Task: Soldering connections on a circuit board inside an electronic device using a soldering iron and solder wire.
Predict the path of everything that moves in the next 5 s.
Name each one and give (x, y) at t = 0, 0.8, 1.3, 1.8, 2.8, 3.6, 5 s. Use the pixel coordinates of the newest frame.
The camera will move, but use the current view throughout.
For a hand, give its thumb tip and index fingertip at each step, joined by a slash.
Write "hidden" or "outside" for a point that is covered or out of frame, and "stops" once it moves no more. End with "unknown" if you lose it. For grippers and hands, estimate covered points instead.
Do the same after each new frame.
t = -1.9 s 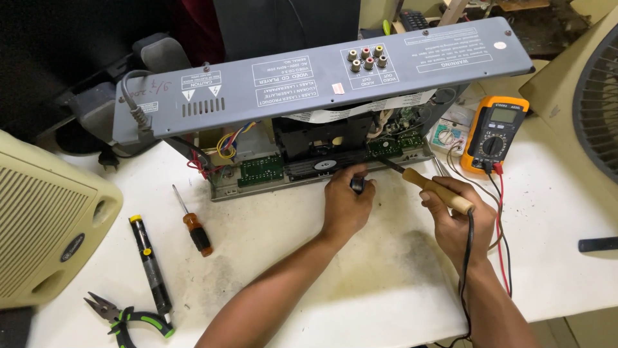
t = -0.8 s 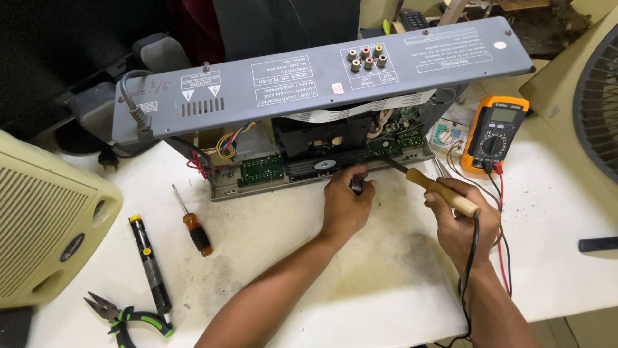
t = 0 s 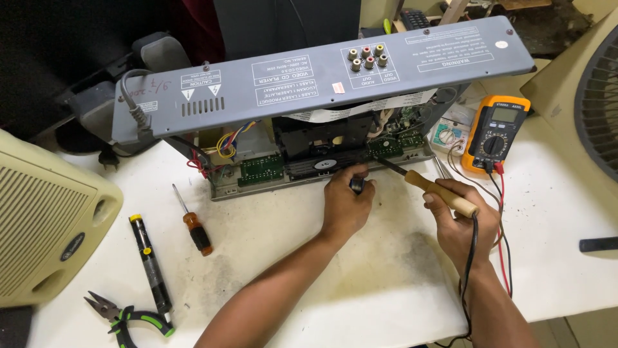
wooden-handled soldering iron: (431, 188) (431, 187) (431, 188) (430, 187) (459, 190) (451, 185) (454, 183)
small solder wire spool: (357, 184) (357, 183) (357, 184) (359, 181) (343, 218) (342, 217) (350, 219)
left hand: (373, 182)/(367, 169) (374, 182)/(367, 169) (372, 182)/(366, 169) (375, 181)/(368, 167) (354, 211)/(362, 204) (355, 210)/(357, 209) (355, 200)/(368, 199)
right hand: (425, 193)/(440, 182) (426, 191)/(441, 182) (425, 193)/(440, 182) (424, 193)/(439, 182) (462, 189)/(469, 186) (450, 185)/(459, 180) (453, 184)/(464, 180)

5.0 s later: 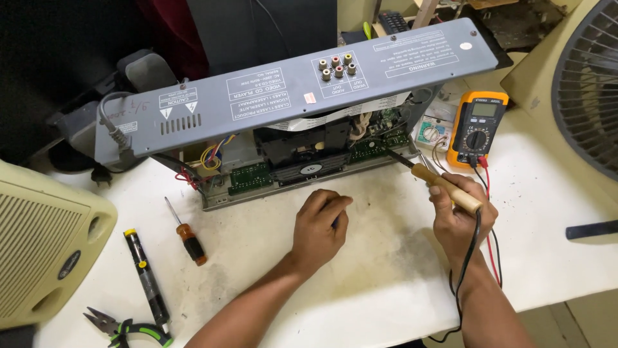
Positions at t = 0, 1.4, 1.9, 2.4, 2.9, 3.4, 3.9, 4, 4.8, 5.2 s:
left hand: (340, 203)/(352, 201) (368, 169)/(371, 172) (368, 173)/(369, 171) (373, 179)/(373, 170) (373, 181)/(375, 163) (372, 182)/(375, 162) (369, 184)/(375, 168) (369, 183)/(374, 168) (373, 179)/(375, 163) (375, 179)/(374, 163)

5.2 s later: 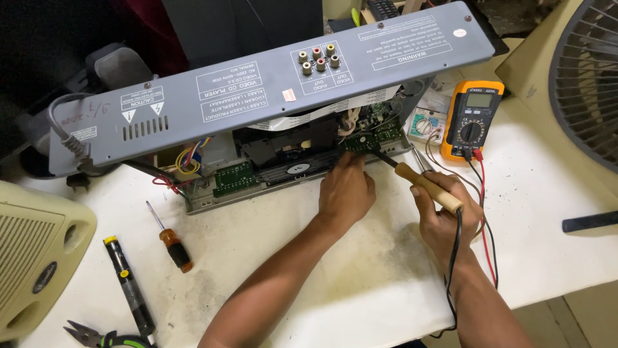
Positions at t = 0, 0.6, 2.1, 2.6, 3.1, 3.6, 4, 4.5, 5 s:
small solder wire spool: hidden hidden hidden hidden hidden (312, 243) (309, 250) (330, 213) (359, 189)
left hand: (365, 177)/(364, 159) (366, 175)/(364, 159) (367, 175)/(364, 158) (369, 174)/(365, 160) (369, 180)/(364, 159) (325, 232)/(324, 206) (322, 237)/(327, 225) (337, 202)/(338, 194) (361, 185)/(364, 168)

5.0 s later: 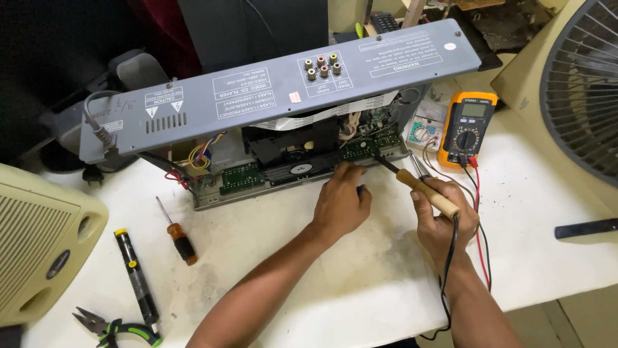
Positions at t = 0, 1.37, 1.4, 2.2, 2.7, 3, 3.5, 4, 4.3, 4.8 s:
small solder wire spool: (359, 191) (354, 178) (354, 178) (357, 179) (357, 187) (353, 205) (327, 203) (330, 197) (338, 193) (350, 186)
left hand: (362, 188)/(365, 172) (368, 181)/(365, 165) (368, 181)/(365, 165) (369, 177)/(362, 161) (370, 196)/(361, 174) (362, 218)/(359, 188) (337, 200)/(341, 188) (342, 191)/(342, 182) (347, 187)/(352, 183) (357, 184)/(359, 173)

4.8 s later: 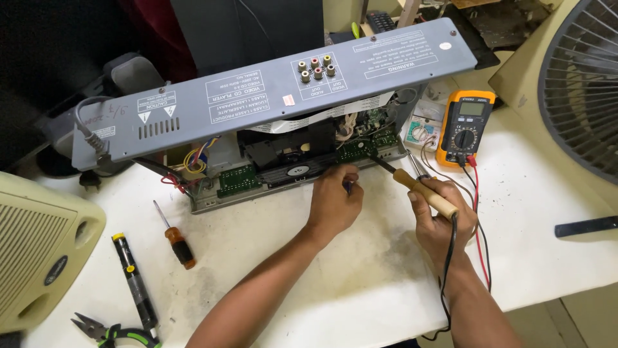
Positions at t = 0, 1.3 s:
left hand: (355, 184)/(357, 173) (374, 182)/(360, 162)

